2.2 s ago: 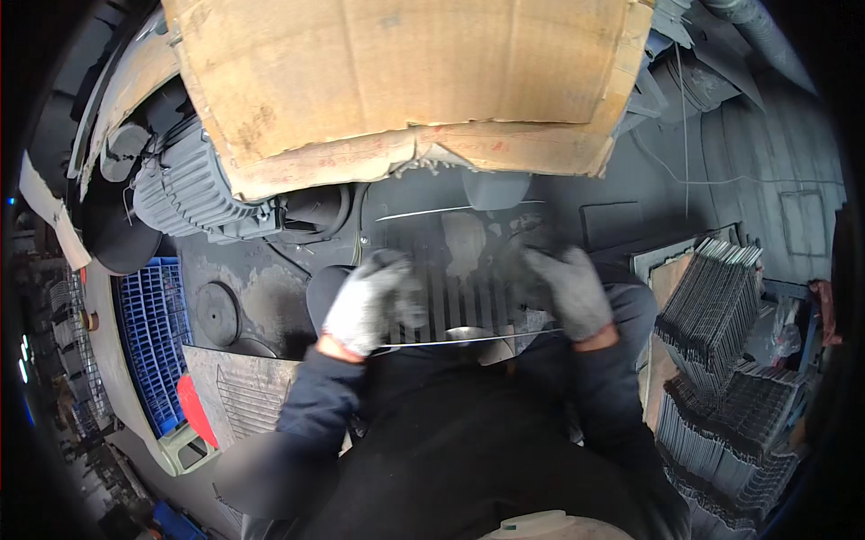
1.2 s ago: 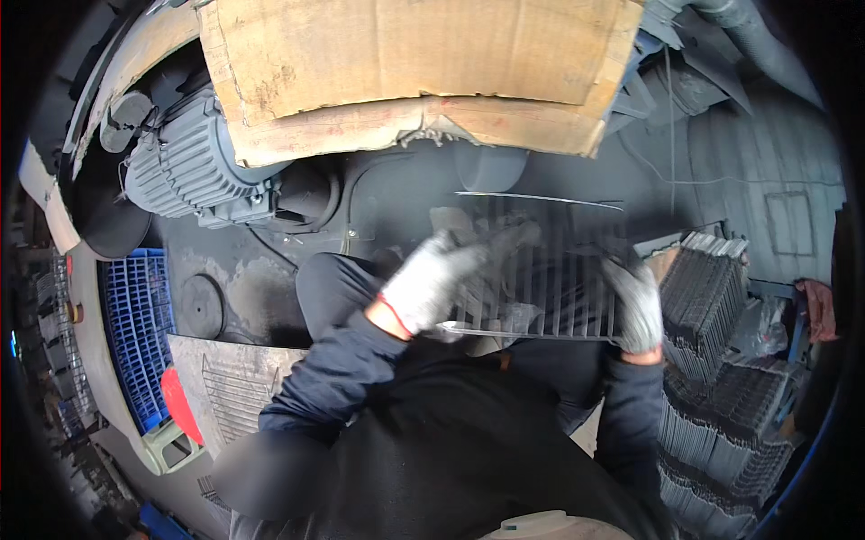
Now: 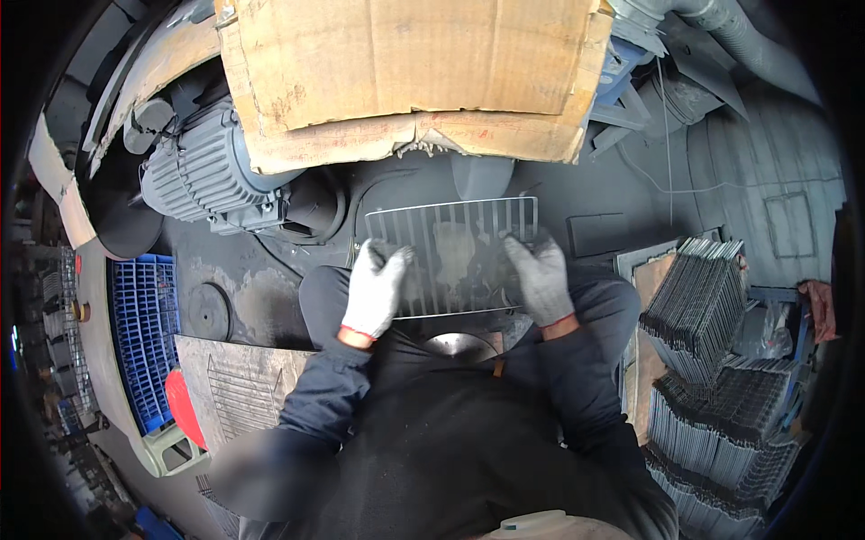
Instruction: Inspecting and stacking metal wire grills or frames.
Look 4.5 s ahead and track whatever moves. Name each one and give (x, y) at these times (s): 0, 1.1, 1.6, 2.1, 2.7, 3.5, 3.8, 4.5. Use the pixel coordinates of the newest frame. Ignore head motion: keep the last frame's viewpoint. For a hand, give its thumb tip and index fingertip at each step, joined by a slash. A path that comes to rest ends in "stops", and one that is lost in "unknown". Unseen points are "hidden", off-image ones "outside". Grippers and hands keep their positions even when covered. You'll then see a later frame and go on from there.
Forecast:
metal wire grill: (453, 256) (457, 296) (441, 249) (455, 240) (588, 310) (501, 321) (497, 324) (501, 314)
left hand: (410, 252)/(403, 251) (400, 300)/(403, 289) (369, 257)/(385, 255) (383, 247)/(401, 241) (523, 325)/(534, 297) (430, 321)/(428, 304) (430, 313)/(429, 295) (442, 324)/(436, 311)
right hand: (514, 241)/(514, 227) (526, 280)/(515, 269) (517, 252)/(504, 238) (526, 247)/(524, 229) (653, 339)/(662, 300) (559, 339)/(565, 323) (553, 336)/(559, 320) (562, 316)/(559, 300)

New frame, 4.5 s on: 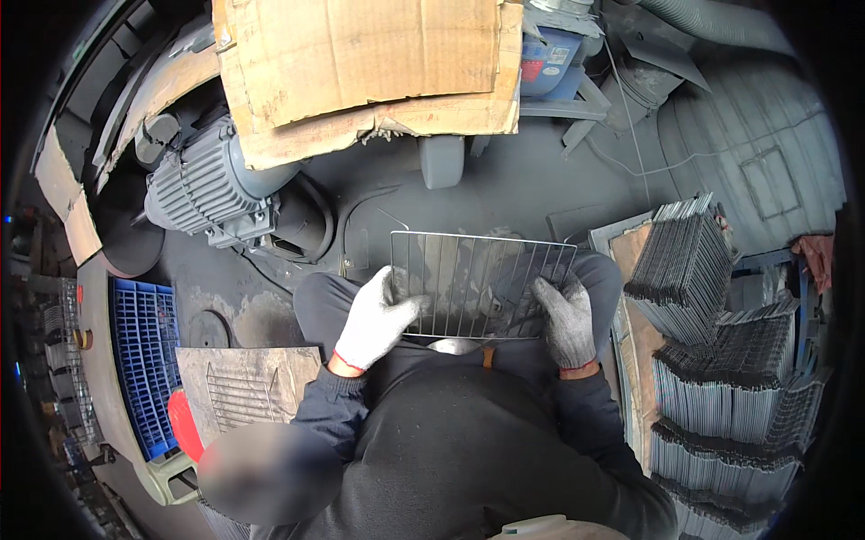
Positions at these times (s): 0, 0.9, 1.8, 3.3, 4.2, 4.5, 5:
metal wire grill: (478, 285) (746, 245) (717, 268) hidden hidden hidden hidden
metal wire grill: (246, 393) (246, 393) (246, 393) (252, 381) (480, 243) (435, 246) (422, 250)
left hand: (423, 299)/(417, 288) (413, 283)/(421, 267) (423, 305)/(428, 297) (217, 345)/(208, 335) (428, 243)/(424, 243) (394, 250)/(393, 248) (384, 252)/(383, 252)
right hand: (539, 282)/(534, 268) (751, 296)/(747, 281) (702, 309)/(713, 292) (508, 271)/(515, 238) (529, 224)/(524, 220) (488, 222)/(485, 215) (478, 226)/(475, 217)

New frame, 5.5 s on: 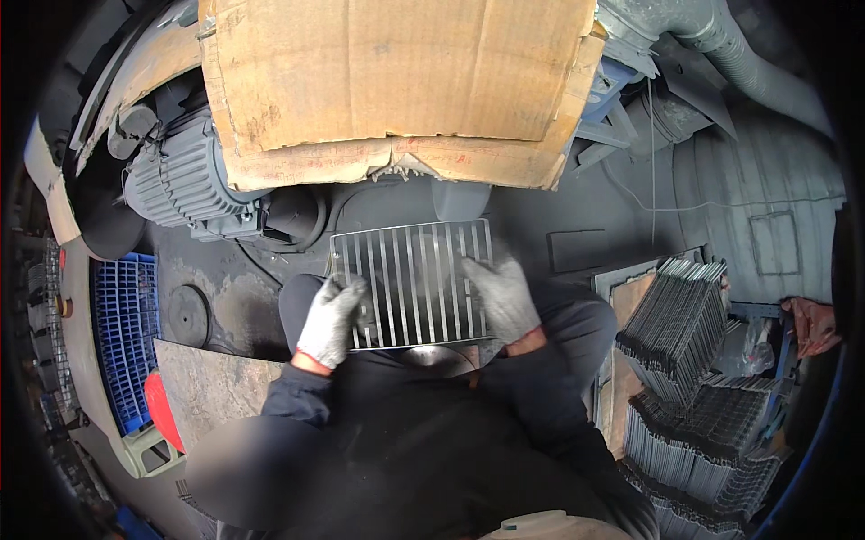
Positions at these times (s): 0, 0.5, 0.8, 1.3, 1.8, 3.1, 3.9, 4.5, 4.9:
metal wire grill: (412, 285) (433, 282) (471, 271) (398, 278) (436, 279) (409, 313) (432, 280) (431, 282) (422, 281)
left hand: (369, 280)/(368, 279) (383, 278)/(383, 276) (415, 264)/(423, 256) (342, 275)/(354, 263) (383, 279)/(388, 270) (343, 317)/(341, 315) (389, 280)/(386, 280) (384, 280)/(383, 279) (374, 281)/(373, 281)
right hand: (472, 263)/(468, 255) (494, 261)/(487, 256) (537, 266)/(526, 257) (467, 261)/(457, 251) (507, 267)/(496, 250) (537, 313)/(554, 283) (499, 266)/(492, 253) (489, 262)/(484, 255) (477, 266)/(472, 260)

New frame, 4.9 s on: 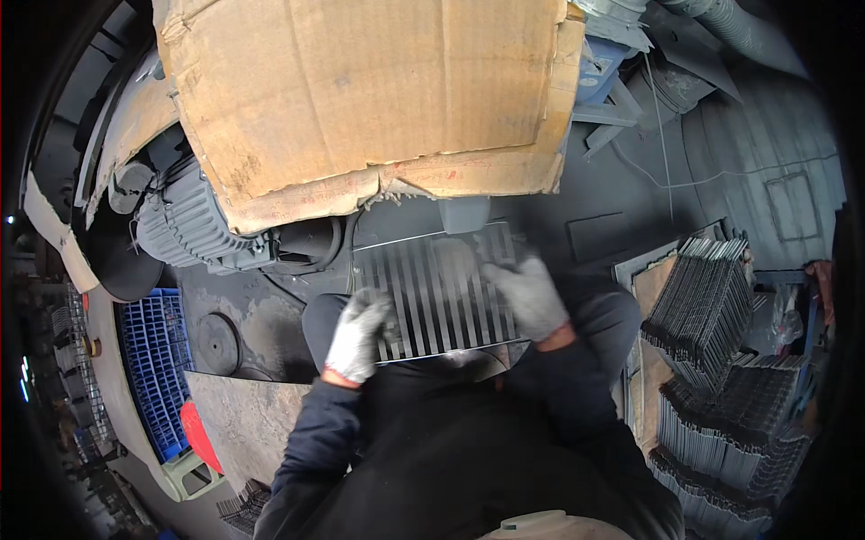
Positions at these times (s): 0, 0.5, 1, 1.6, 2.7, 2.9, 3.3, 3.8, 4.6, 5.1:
metal wire grill: (438, 292) (478, 289) (502, 286) (497, 288) (395, 298) (374, 322) (361, 348) (393, 350) (441, 334) (481, 295)
left hand: (389, 298)/(389, 298) (422, 291)/(422, 289) (447, 285)/(448, 282) (438, 285)/(439, 281) (338, 308)/(343, 304) (322, 344)/(320, 328) (308, 369)/(302, 357) (339, 365)/(333, 355) (389, 355)/(390, 343) (410, 370)/(398, 350)
right hand: (491, 272)/(485, 267) (528, 265)/(521, 254) (555, 270)/(552, 252) (545, 272)/(542, 255) (437, 271)/(436, 273) (431, 293)/(429, 279) (434, 349)/(430, 326) (460, 351)/(456, 339) (507, 320)/(504, 299) (555, 303)/(551, 282)

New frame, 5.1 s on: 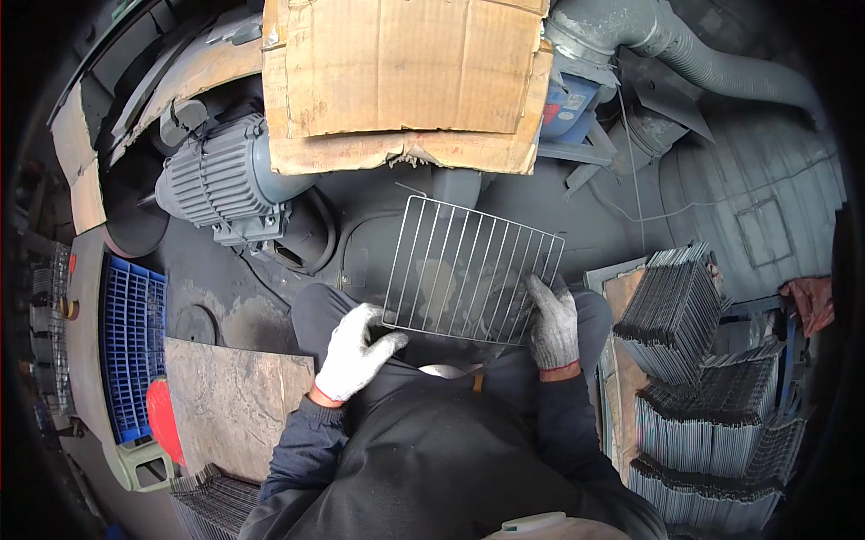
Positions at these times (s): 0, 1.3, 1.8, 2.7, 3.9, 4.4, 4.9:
metal wire grill: (469, 270) (455, 292) (451, 295) (725, 300) (707, 314) (700, 299) (706, 311)
left hand: (399, 338)/(390, 319) (391, 322)/(373, 296) (382, 329)/(374, 307) (414, 316)/(417, 307) (414, 320)/(414, 315) (364, 308)/(357, 294) (403, 312)/(405, 304)
right hand: (533, 280)/(530, 265) (521, 295)/(507, 293) (513, 307)/(503, 294) (717, 356)/(726, 329) (680, 363)/(696, 347) (699, 354)/(707, 344) (688, 366)/(689, 357)

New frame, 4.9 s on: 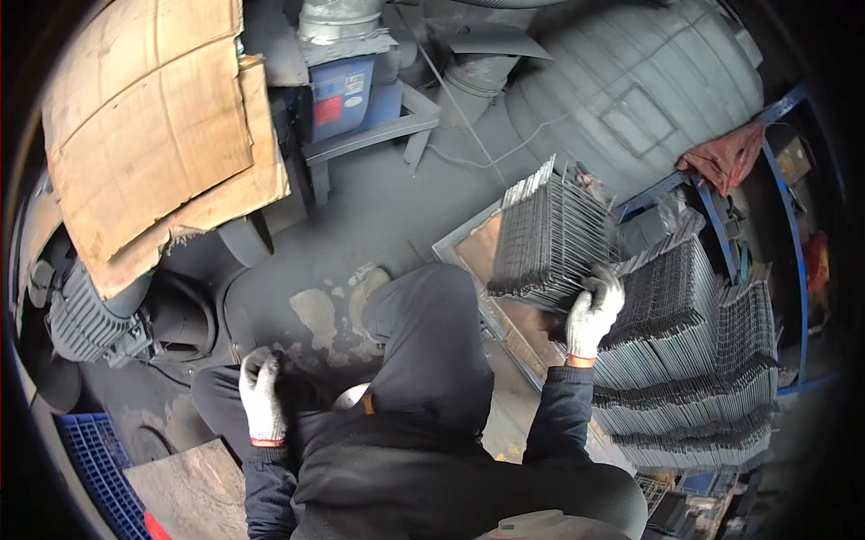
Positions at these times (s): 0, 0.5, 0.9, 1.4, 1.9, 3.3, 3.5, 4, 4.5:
left hand: (269, 364)/(270, 356) (290, 348)/(297, 346) (295, 350)/(302, 346) (291, 357)/(298, 352) (241, 496)/(217, 495) outside outside outside outside
right hand: (589, 290)/(585, 282) (592, 278)/(591, 271) (586, 290)/(582, 282) (424, 320)/(414, 309) (323, 354)/(317, 345) (256, 490)/(241, 473) outside/(259, 534) (221, 531)/(227, 513) (191, 516)/(202, 500)

